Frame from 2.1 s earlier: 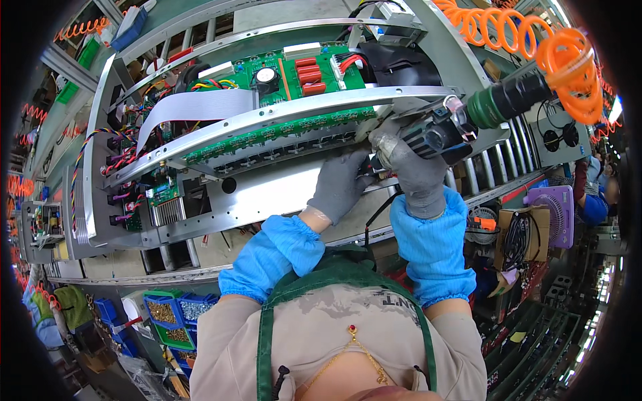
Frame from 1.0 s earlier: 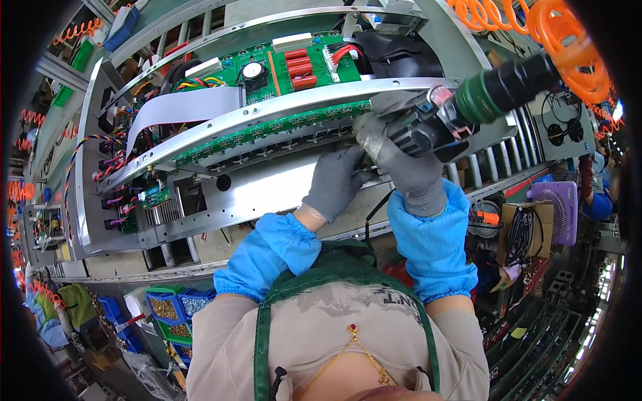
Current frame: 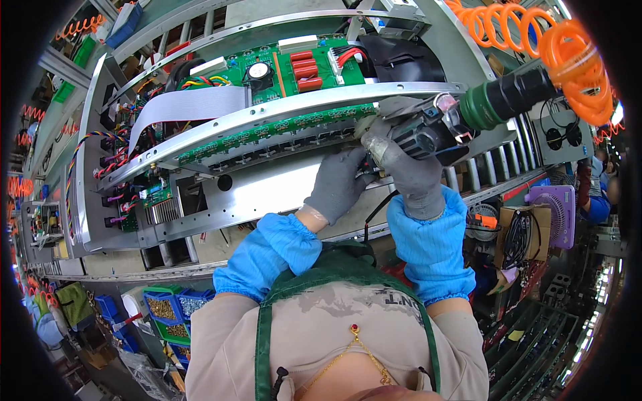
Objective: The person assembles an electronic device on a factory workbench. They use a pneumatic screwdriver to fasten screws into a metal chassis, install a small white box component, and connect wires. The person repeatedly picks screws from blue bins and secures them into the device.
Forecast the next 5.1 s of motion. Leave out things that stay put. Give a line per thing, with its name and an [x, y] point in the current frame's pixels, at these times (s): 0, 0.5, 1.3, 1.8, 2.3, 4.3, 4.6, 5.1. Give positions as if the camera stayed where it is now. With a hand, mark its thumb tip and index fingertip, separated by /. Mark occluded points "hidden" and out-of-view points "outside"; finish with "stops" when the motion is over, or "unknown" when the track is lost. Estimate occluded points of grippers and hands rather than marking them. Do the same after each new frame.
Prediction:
pneumatic screwdriver: [436, 128] [430, 122] [435, 130] [476, 93] [451, 94] [459, 122] [459, 130] [514, 159]
left hand: [369, 179]/[368, 155] [356, 171]/[358, 151] [389, 173]/[387, 113] [441, 157]/[441, 115] [425, 160]/[428, 121] [458, 155]/[451, 106] [454, 164]/[447, 128] [482, 183]/[481, 137]
right hand: [368, 143]/[379, 116] [369, 140]/[375, 114] [390, 135]/[400, 111] [486, 113]/[500, 79] [478, 103]/[487, 81] [491, 141]/[486, 131] [487, 153]/[481, 130] [538, 166]/[551, 135]

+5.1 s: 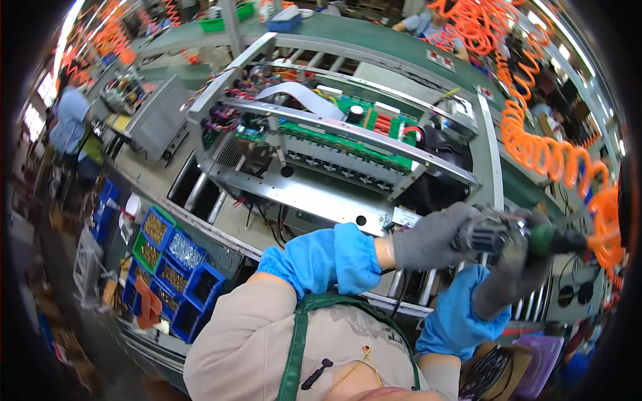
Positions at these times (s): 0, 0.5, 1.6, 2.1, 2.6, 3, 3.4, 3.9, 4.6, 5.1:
pneumatic screwdriver: [497, 236] [471, 235] [394, 152] [399, 143] [416, 157] [414, 159] [401, 155] [372, 156] [365, 142] [344, 123]
left hand: [468, 260]/[476, 217] [429, 249]/[436, 205] [205, 320]/[202, 321] [153, 310]/[154, 311] [146, 299]/[146, 300] [138, 298]/[139, 299] [131, 301]/[132, 301] [201, 255]/[204, 249] [218, 254]/[219, 248] [252, 168]/[268, 151]
right hand: [510, 234]/[529, 215] [424, 240]/[447, 200] [368, 158]/[370, 144] [371, 157]/[371, 147] [390, 164]/[390, 159] [395, 162]/[394, 158] [385, 158]/[386, 148] [351, 163]/[367, 129] [355, 158]/[364, 105] [368, 116]/[380, 39]

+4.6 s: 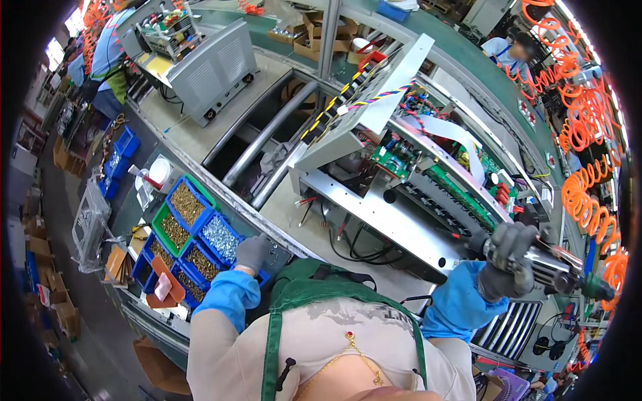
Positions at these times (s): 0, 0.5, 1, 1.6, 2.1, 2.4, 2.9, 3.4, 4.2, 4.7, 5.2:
pneumatic screwdriver: [532, 262] [544, 264] [547, 259] [570, 281] [569, 289] [569, 292] [584, 240] [579, 166] [520, 95] [509, 66] [481, 17]
yellow-green ground wire: hidden hidden hidden [464, 165] [474, 153] [469, 137] [432, 163] [427, 164] [430, 169] [399, 145] [399, 145]
small black screw: hidden [414, 216] [427, 221] [492, 201] [498, 204] [493, 202] [462, 153] [423, 114] [394, 98] hidden hidden
left hand: [264, 244]/[265, 236] [402, 215]/[403, 185] [418, 221]/[425, 193] [452, 138]/[455, 135] [468, 158]/[465, 148] [462, 151]/[452, 149] [412, 173]/[424, 182] [409, 159]/[409, 159] [406, 165]/[403, 166] [386, 190]/[394, 163] [424, 103]/[406, 77]
right hand: [520, 270]/[541, 227] [564, 284]/[590, 219] [562, 282]/[586, 222] [573, 313]/[599, 286] [582, 315]/[584, 312] [583, 324]/[587, 316] [595, 289]/[610, 250] unknown

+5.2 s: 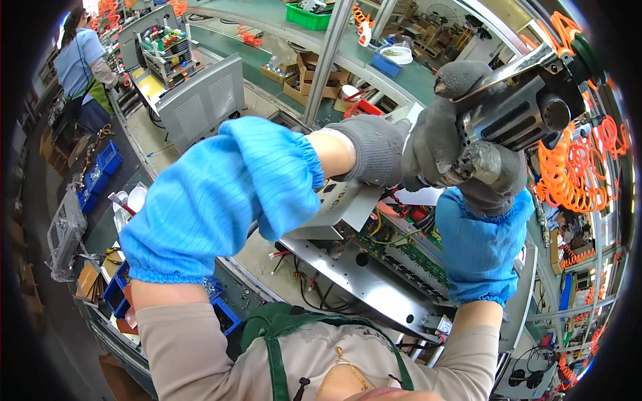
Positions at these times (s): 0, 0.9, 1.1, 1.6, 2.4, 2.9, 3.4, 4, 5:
pneumatic screwdriver: [487, 127] [483, 131] [478, 126] [476, 138] [479, 167] [462, 101] [460, 92] [455, 100] hidden
yellow-green ground wire: [391, 241] [391, 241] [391, 241] [391, 241] [391, 241] [391, 241] [417, 209] [407, 228] hidden
left hand: [407, 181]/[392, 148] [385, 166]/[377, 133] [390, 166]/[382, 128] [386, 165]/[382, 128] [389, 167]/[386, 131] [352, 303]/[375, 262] [398, 249]/[401, 208] [379, 245]/[384, 206] [217, 298]/[218, 298]
right hand: [503, 135]/[454, 45] [503, 161]/[469, 62] [499, 146]/[465, 49] [489, 163]/[471, 68] [497, 224]/[479, 91] [495, 113]/[437, 32] [480, 99]/[422, 33] [479, 105]/[415, 32] unknown

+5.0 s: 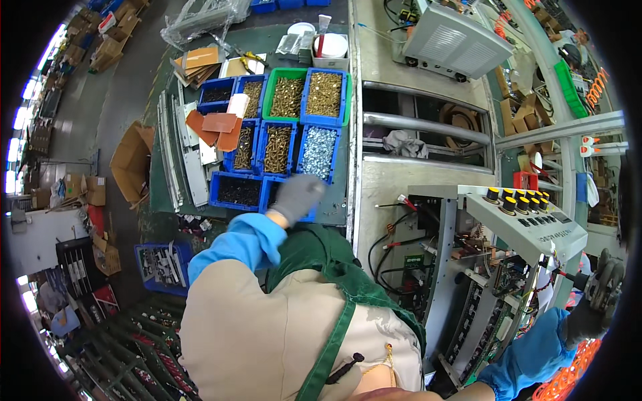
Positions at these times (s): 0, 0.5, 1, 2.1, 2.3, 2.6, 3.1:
small black screw: hidden hidden hidden [515, 307] [516, 307] [560, 312] [571, 255]
left hand: [321, 187]/[319, 187] [272, 182]/[267, 182] [332, 211]/[331, 209] [517, 301]/[516, 298] [520, 299]/[518, 297] [539, 281]/[539, 280] [486, 224]/[532, 200]

